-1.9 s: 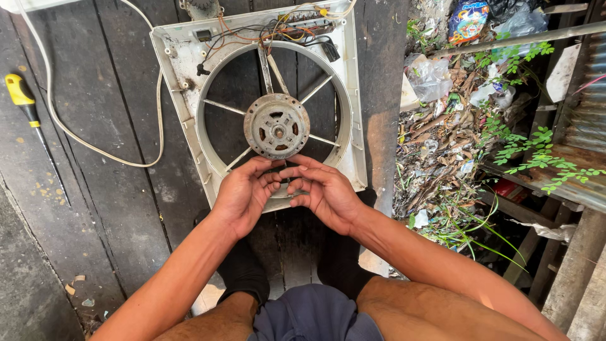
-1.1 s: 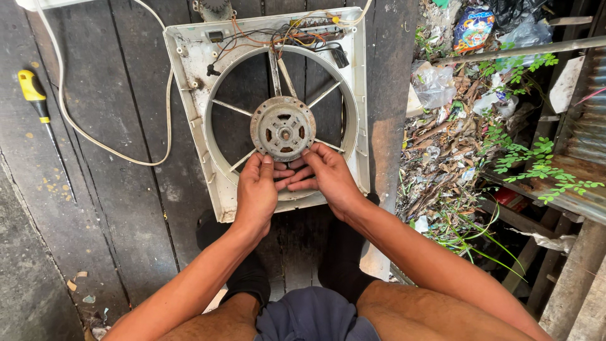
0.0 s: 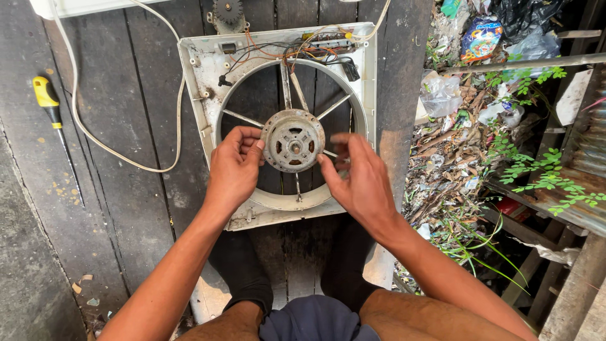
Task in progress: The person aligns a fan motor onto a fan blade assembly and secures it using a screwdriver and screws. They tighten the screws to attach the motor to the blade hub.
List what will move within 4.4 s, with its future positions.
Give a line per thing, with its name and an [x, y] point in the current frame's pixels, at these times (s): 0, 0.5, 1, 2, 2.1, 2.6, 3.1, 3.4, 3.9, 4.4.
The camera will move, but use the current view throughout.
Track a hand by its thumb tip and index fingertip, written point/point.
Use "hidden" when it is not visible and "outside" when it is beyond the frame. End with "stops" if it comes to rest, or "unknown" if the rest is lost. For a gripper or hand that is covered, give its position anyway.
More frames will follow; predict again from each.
right hand: [322, 159]/[335, 141] [295, 173]/[301, 117] [292, 178]/[296, 116] [310, 175]/[279, 124] [281, 179]/[306, 114] [304, 175]/[288, 114] [300, 177]/[294, 113] [307, 174]/[286, 116] [305, 175]/[290, 114] [284, 172]/[300, 115]

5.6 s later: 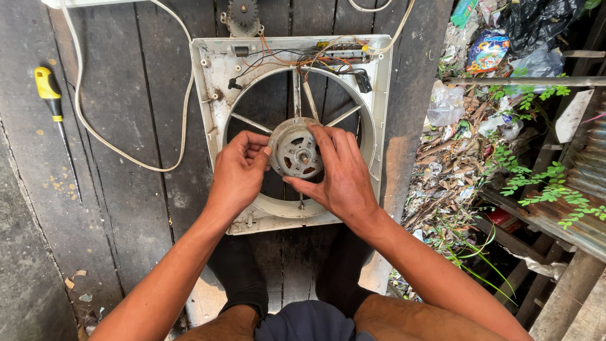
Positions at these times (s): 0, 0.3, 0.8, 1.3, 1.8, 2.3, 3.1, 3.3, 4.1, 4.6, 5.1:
left hand: [270, 148]/[271, 145] [269, 149]/[271, 144] [273, 163]/[263, 134] [296, 184]/[278, 122] [300, 183]/[280, 124] [303, 182]/[275, 124] [281, 135]/[281, 131] [285, 120]/[281, 114] [297, 83]/[292, 93] [275, 140]/[272, 128] [275, 147]/[276, 135]
right hand: [289, 181]/[310, 124] [290, 182]/[307, 124] [333, 165]/[336, 134] [329, 153]/[325, 148] [329, 148]/[325, 145] [329, 151]/[326, 146] [319, 126]/[318, 125] [324, 131]/[320, 124] [329, 141]/[330, 137] [333, 142]/[330, 139] [333, 149]/[331, 147]

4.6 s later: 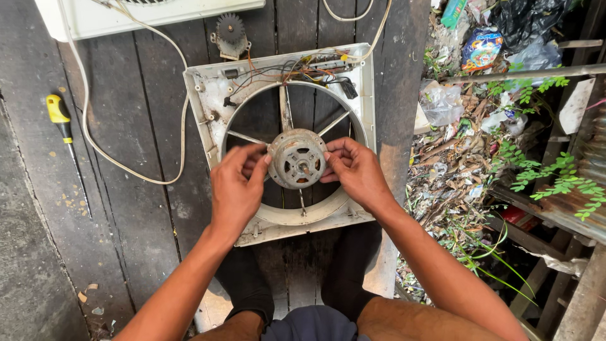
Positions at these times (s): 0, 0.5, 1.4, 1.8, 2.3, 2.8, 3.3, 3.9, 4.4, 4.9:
left hand: [269, 158]/[265, 146] [269, 164]/[269, 153] [268, 160]/[268, 157] [269, 177]/[268, 158] [261, 157]/[272, 148] [263, 156]/[270, 144] [263, 153]/[266, 145] [267, 153]/[269, 149] stops
right hand: [326, 155]/[323, 152] [326, 161]/[325, 159] [325, 165]/[324, 162] [292, 199]/[292, 146] [294, 196]/[289, 147] [299, 194]/[303, 145] [330, 153]/[320, 150] [328, 154]/[317, 144] [332, 149]/[318, 134] [317, 143]/[309, 141]

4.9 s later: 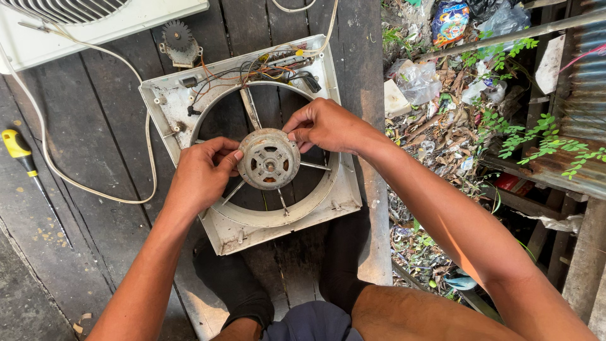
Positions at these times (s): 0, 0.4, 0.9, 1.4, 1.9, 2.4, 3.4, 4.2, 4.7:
left hand: [241, 154]/[242, 150] [241, 153]/[242, 148] [240, 154]/[243, 149] [241, 155]/[244, 149] [239, 154]/[243, 149] [239, 156]/[242, 150] [238, 154]/[242, 149] [237, 153]/[241, 149] [244, 202]/[250, 181]
right hand: [290, 137]/[283, 137] [290, 138]/[283, 137] [292, 144]/[289, 144] [294, 145]/[291, 145] [293, 143]/[291, 144] [301, 141]/[289, 135] [294, 147]/[290, 129] [288, 190]/[279, 184] [295, 194]/[278, 182]

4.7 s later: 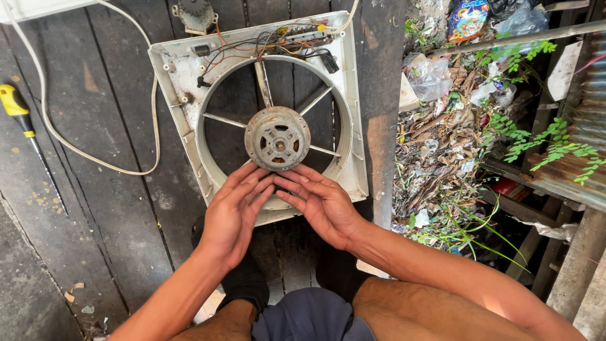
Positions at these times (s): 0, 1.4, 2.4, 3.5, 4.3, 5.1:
left hand: [251, 181]/[258, 161] [272, 170]/[265, 163] [248, 142]/[255, 124] [277, 148]/[264, 98] [286, 115]/[291, 116] [291, 114]/[303, 117]
right hand: [304, 177]/[286, 164] [300, 163]/[297, 160] [280, 168]/[277, 112] [320, 134]/[315, 126] [309, 134]/[305, 135] [308, 133]/[302, 127]

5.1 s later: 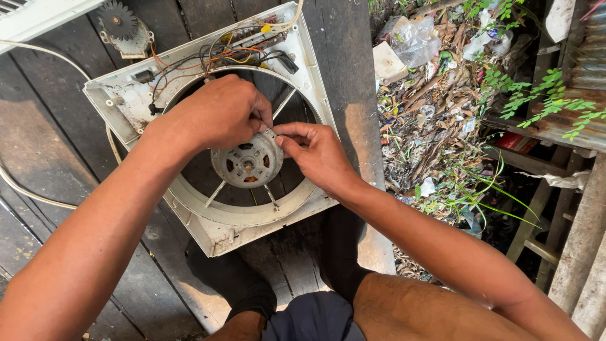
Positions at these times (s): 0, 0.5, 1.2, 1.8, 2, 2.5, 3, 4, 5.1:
round metal fan motor: [247, 156] [245, 156] [247, 151] [248, 151] [248, 152] [252, 149] [232, 150] [232, 162] [246, 165]
left hand: [253, 124]/[267, 124] [252, 110]/[258, 96] [251, 206]/[256, 178] [252, 202]/[259, 177] [253, 204]/[260, 178] [253, 204]/[263, 179] [214, 199]/[226, 208] [236, 194]/[211, 151] [247, 206]/[211, 165]
right hand: [277, 140]/[270, 133] [286, 143]/[280, 130] [286, 190]/[270, 177] [283, 187]/[268, 175] [284, 188]/[269, 176] [285, 186]/[269, 175] [261, 184]/[262, 172] [252, 190]/[225, 141] [266, 183]/[235, 134]

